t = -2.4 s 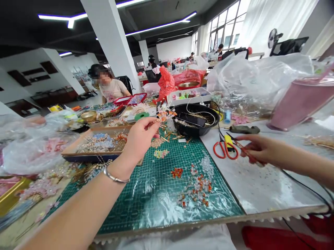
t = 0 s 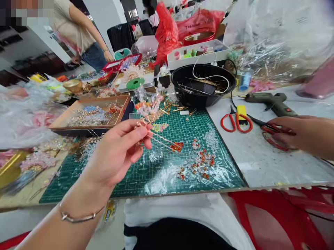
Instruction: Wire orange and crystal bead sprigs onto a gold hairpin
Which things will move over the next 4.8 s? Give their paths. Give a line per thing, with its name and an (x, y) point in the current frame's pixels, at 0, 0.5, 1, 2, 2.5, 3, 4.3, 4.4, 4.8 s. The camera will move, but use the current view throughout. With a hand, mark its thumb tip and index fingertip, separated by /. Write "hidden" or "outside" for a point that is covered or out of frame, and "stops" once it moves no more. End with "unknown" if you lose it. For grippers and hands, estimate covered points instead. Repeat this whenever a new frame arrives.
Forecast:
gold hairpin with orange and crystal beads: (144, 122) (120, 201) (113, 232) outside (192, 203) (193, 185) outside outside outside
orange and crystal bead sprig: hidden hidden (200, 156) (210, 152) (195, 153) (229, 175) outside outside outside
left hand: (150, 127)/(149, 130) (124, 207)/(122, 209) (112, 243)/(114, 239) (114, 236)/outside (184, 174)/(182, 173) (185, 160)/(182, 170) outside outside outside

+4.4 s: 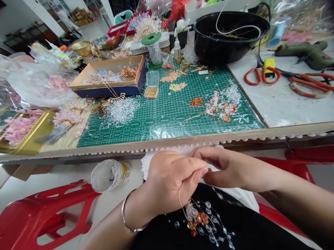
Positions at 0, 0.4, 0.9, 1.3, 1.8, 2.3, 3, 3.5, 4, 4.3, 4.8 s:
gold hairpin with orange and crystal beads: (192, 211) (190, 207) (183, 204) (183, 202) (143, 197) (185, 219) (183, 217) (181, 219) (169, 212) (169, 216) (166, 210)
orange and crystal bead sprig: (217, 183) (208, 168) (207, 164) (218, 160) (258, 155) (238, 174) (239, 180) (232, 170) (239, 179) (236, 188) (210, 184)
left hand: (203, 168)/(207, 170) (202, 165)/(206, 165) (192, 166)/(197, 161) (187, 165)/(194, 160) (148, 150)/(154, 149) (204, 173)/(203, 182) (200, 172)/(200, 183) (210, 190)/(208, 195) (206, 192)/(202, 194) (205, 194)/(202, 198) (204, 189)/(198, 192)
right hand: (202, 181)/(196, 174) (220, 180)/(194, 143) (196, 171)/(196, 171) (210, 161)/(215, 167) (233, 156)/(234, 163) (221, 172)/(224, 179) (225, 182)/(225, 188) (213, 164)/(221, 177) (214, 153)/(216, 180) (215, 173)/(215, 187) (210, 189)/(205, 189)

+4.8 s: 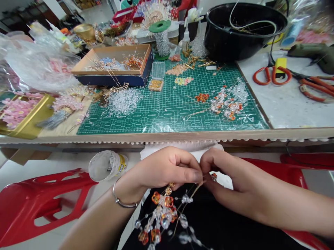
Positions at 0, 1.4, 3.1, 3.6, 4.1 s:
gold hairpin with orange and crystal beads: (166, 199) (183, 204) (209, 184) stops
orange and crystal bead sprig: (211, 178) (206, 161) (234, 195) (235, 199) (227, 201)
left hand: (206, 182)/(199, 185) (195, 161)/(194, 168) (196, 177)/(205, 180) (197, 177)/(205, 180) (199, 177)/(204, 177)
right hand: (210, 183)/(206, 182) (204, 159)/(212, 167) unknown

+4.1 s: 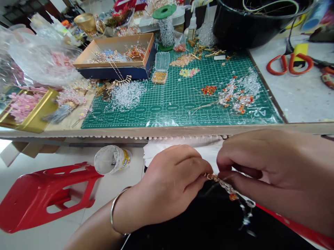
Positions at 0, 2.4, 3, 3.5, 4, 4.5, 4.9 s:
gold hairpin with orange and crystal beads: (216, 179) (185, 138) (186, 140) (189, 143) (191, 143) (194, 139) (192, 141)
left hand: (207, 172)/(212, 172) (181, 142)/(178, 145) (180, 144)/(180, 145) (185, 146)/(184, 146) (185, 147)/(186, 149) (182, 150)/(188, 148) (188, 145)/(188, 145)

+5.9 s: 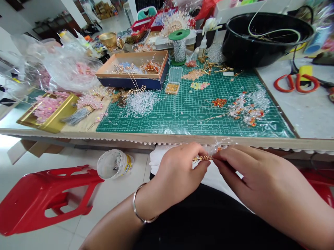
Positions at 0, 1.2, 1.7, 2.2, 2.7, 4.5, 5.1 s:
gold hairpin with orange and crystal beads: (209, 155) (213, 185) (215, 176) (214, 159) (212, 159) (208, 150) (198, 134)
left hand: (208, 161)/(209, 161) (213, 193)/(212, 197) (212, 165)/(213, 172) (205, 165)/(205, 175) (207, 160)/(203, 169) (213, 158)/(216, 161) (196, 141)/(203, 142)
right hand: (219, 161)/(215, 161) (223, 181)/(220, 188) (220, 169)/(227, 180) (217, 154)/(221, 161) (212, 155)/(220, 161) (211, 147)/(217, 160) (199, 144)/(205, 158)

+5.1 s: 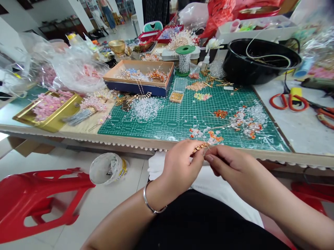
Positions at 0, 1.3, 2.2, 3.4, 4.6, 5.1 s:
gold hairpin with orange and crystal beads: (204, 143) (205, 142) (210, 145) (207, 143) (206, 144) (203, 139)
left hand: (202, 150)/(208, 151) (201, 148)/(209, 143) (204, 151)/(213, 147) (203, 147)/(211, 144) (200, 147)/(209, 147) (204, 144)/(206, 142)

